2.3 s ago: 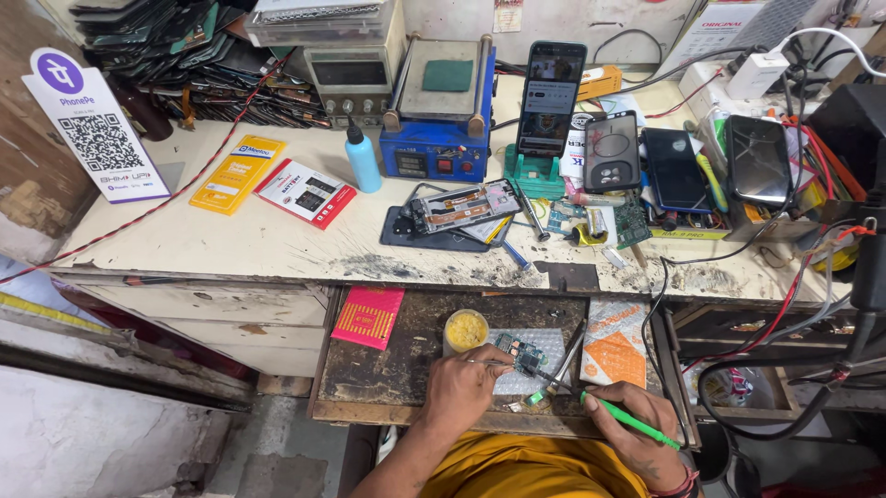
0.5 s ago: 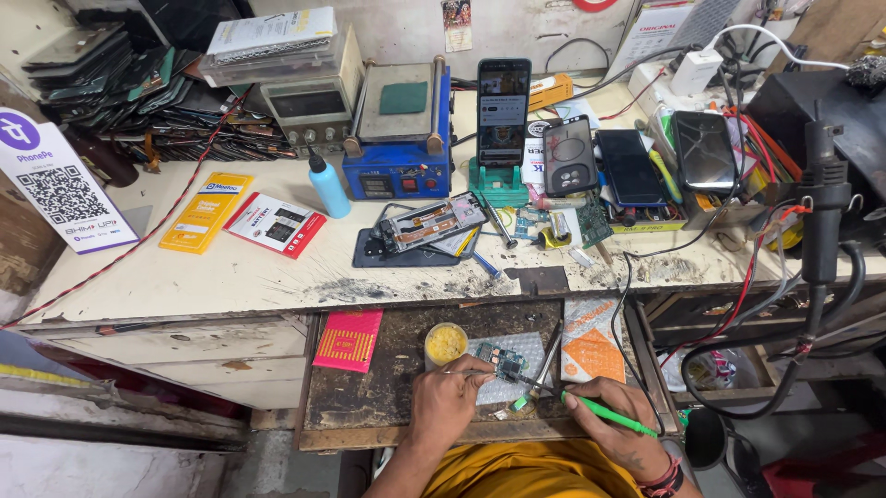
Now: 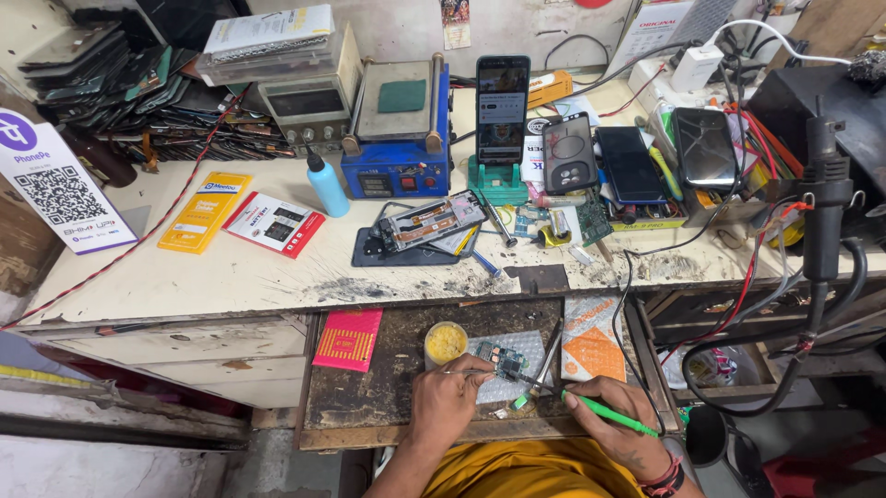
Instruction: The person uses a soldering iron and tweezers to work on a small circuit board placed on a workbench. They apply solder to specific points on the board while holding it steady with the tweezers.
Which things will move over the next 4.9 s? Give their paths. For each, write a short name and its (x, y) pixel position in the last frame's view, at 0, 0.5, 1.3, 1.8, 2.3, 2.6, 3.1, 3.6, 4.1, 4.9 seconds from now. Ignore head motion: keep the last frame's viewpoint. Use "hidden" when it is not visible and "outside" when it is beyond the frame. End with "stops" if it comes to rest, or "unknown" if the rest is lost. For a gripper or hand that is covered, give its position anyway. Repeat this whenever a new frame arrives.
metal tweezers: (469, 372) (469, 372) (470, 373) (470, 374) (469, 374) (468, 375) (467, 374) (467, 373) (469, 374) (471, 391)

